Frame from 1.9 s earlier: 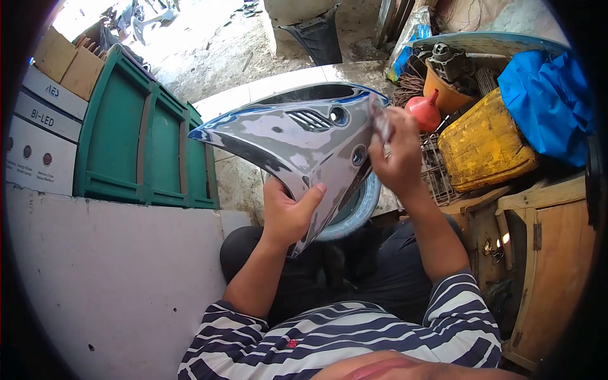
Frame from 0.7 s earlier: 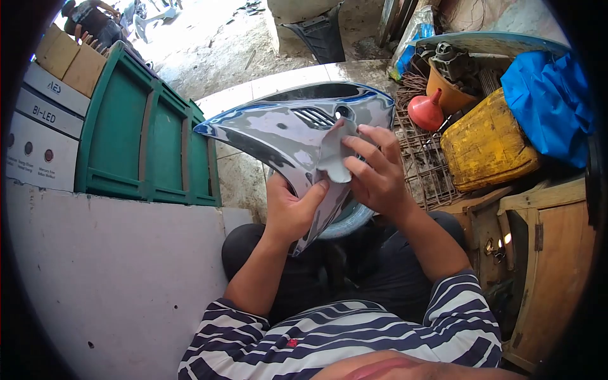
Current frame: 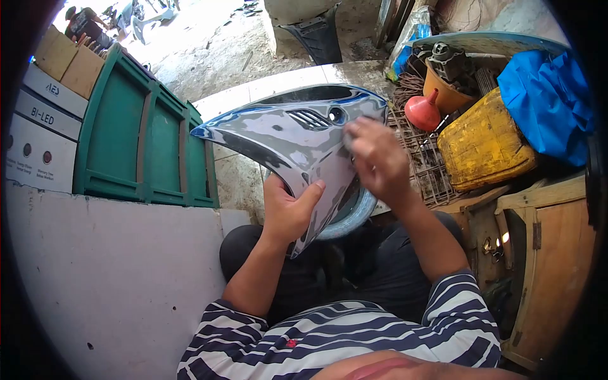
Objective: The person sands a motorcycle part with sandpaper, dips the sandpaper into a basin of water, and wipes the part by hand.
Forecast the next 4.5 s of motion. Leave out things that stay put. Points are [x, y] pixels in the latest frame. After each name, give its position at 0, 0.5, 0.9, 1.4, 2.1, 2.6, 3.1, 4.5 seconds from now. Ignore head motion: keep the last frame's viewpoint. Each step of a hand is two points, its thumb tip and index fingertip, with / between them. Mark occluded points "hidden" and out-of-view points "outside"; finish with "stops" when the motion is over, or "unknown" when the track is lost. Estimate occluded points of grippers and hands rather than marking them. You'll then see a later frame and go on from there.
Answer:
small gray piece of sandpaper: [351, 140] [329, 163] [336, 156] [364, 123] [335, 155] [359, 126] [372, 117] [354, 130]
right hand: [358, 149]/[356, 144] [343, 175]/[335, 172] [347, 167]/[340, 162] [367, 138]/[364, 129] [347, 163]/[340, 158] [364, 140]/[363, 131] [375, 136]/[373, 124] [362, 145]/[358, 134]

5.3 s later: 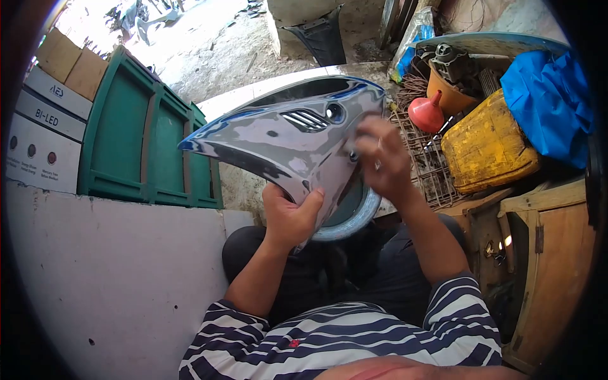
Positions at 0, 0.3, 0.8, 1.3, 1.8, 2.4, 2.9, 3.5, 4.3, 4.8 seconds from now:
gray and blue motorcycle fairing panel: [302, 147] [313, 150] [307, 147] [314, 150] [316, 150] [316, 151] [316, 151] [314, 149] [317, 150] [311, 149]
small gray piece of sandpaper: [353, 139] [333, 159] [362, 129] [377, 113] [352, 135] [353, 136] [377, 111] [331, 158] [335, 155] [340, 148]
left hand: [320, 188]/[315, 169] [327, 193]/[324, 175] [321, 190]/[317, 168] [326, 194]/[323, 169] [329, 194]/[326, 173] [328, 195]/[327, 173] [326, 195]/[325, 173] [328, 190]/[325, 173] [329, 195]/[326, 176] [326, 191]/[322, 173]
right hand: [365, 150]/[359, 142] [347, 173]/[340, 169] [370, 140]/[367, 132] [377, 135]/[377, 124] [360, 152]/[359, 143] [360, 150]/[360, 145] [377, 132]/[378, 126] [345, 178]/[338, 170] [353, 165]/[348, 157] [347, 174]/[351, 167]

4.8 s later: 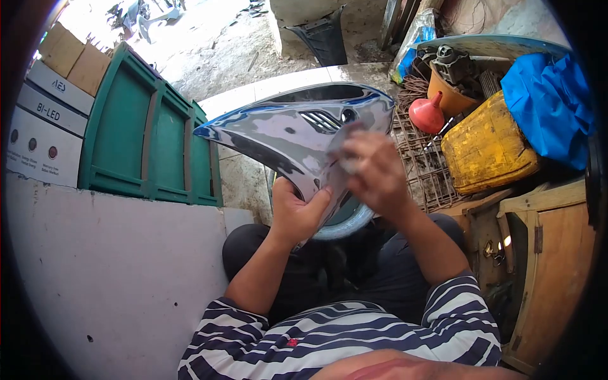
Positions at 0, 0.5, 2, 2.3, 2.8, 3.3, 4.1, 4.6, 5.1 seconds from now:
small gray piece of sandpaper: [343, 146] [379, 116] [346, 147] [381, 117] [342, 155] [348, 149] [330, 166] [341, 150] [372, 120]
right hand: [350, 171]/[354, 165] [381, 130]/[387, 129] [360, 162]/[364, 160] [380, 137]/[379, 125] [350, 174]/[354, 170] [358, 167]/[356, 159] [346, 177]/[349, 175] [352, 168]/[356, 162] [372, 138]/[378, 134]

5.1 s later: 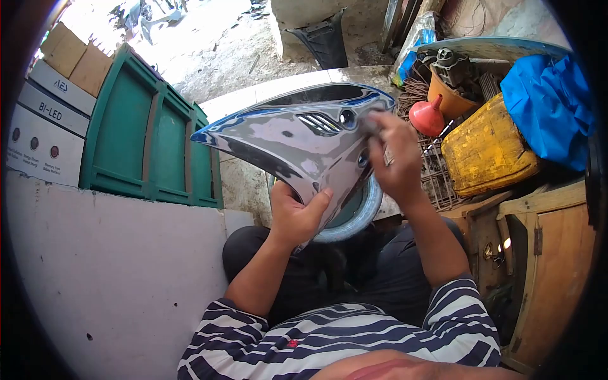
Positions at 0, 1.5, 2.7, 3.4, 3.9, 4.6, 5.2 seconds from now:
small gray piece of sandpaper: [371, 123] [349, 151] [350, 158] [368, 145] [355, 155] [378, 121] [343, 150]
left hand: [327, 193]/[324, 169] [333, 193]/[330, 185] [328, 194]/[323, 175] [330, 193]/[325, 175] [330, 195]/[324, 174] [331, 194]/[327, 175] [327, 188]/[320, 173]
right hand: [372, 141]/[378, 137] [352, 169]/[357, 167] [360, 172]/[369, 172] [367, 158]/[373, 157] [361, 167]/[370, 166] [374, 145]/[380, 140] [351, 173]/[357, 167]

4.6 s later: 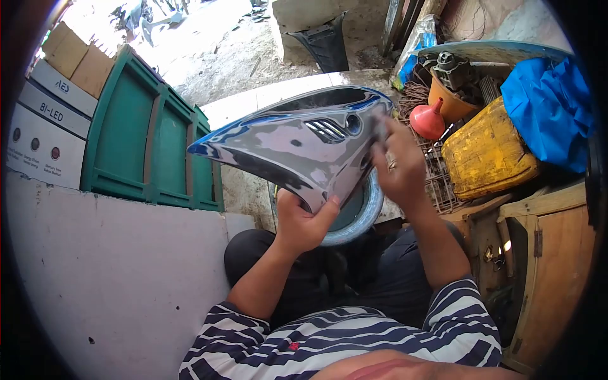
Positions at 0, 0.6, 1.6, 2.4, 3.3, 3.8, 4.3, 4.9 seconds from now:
gray and blue motorcycle fairing panel: [318, 157] [312, 152] [318, 155] [313, 152] [313, 151] [307, 151] stops
small gray piece of sandpaper: [380, 125] [346, 155] [382, 127] [385, 126] [363, 140] [340, 160] [371, 141] [356, 152]
left hand: [334, 198]/[330, 179] [329, 192]/[323, 177] [331, 197]/[327, 179] [327, 194]/[322, 173] [328, 192]/[323, 174] [324, 191]/[319, 171] [326, 193]/[321, 174] [323, 193]/[318, 170]
right hand: [376, 149]/[383, 144] [353, 178]/[360, 172] [381, 149]/[381, 140] [380, 147]/[380, 134] [363, 162]/[366, 154] [347, 188]/[351, 182] [369, 156]/[374, 148] [355, 170]/[361, 163]

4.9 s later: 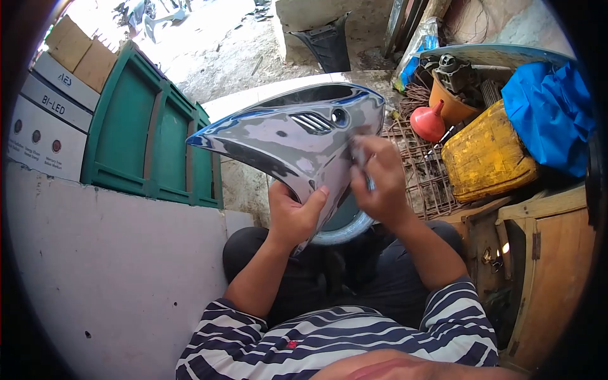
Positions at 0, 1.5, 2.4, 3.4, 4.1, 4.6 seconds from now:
small gray piece of sandpaper: [357, 151] [353, 144] [344, 146] [386, 123] [376, 126] [384, 126]
right hand: [356, 169]/[362, 162] [365, 167]/[366, 157] [358, 171]/[357, 157] [383, 141]/[387, 130] [377, 146]/[378, 127] [376, 150]/[379, 132]

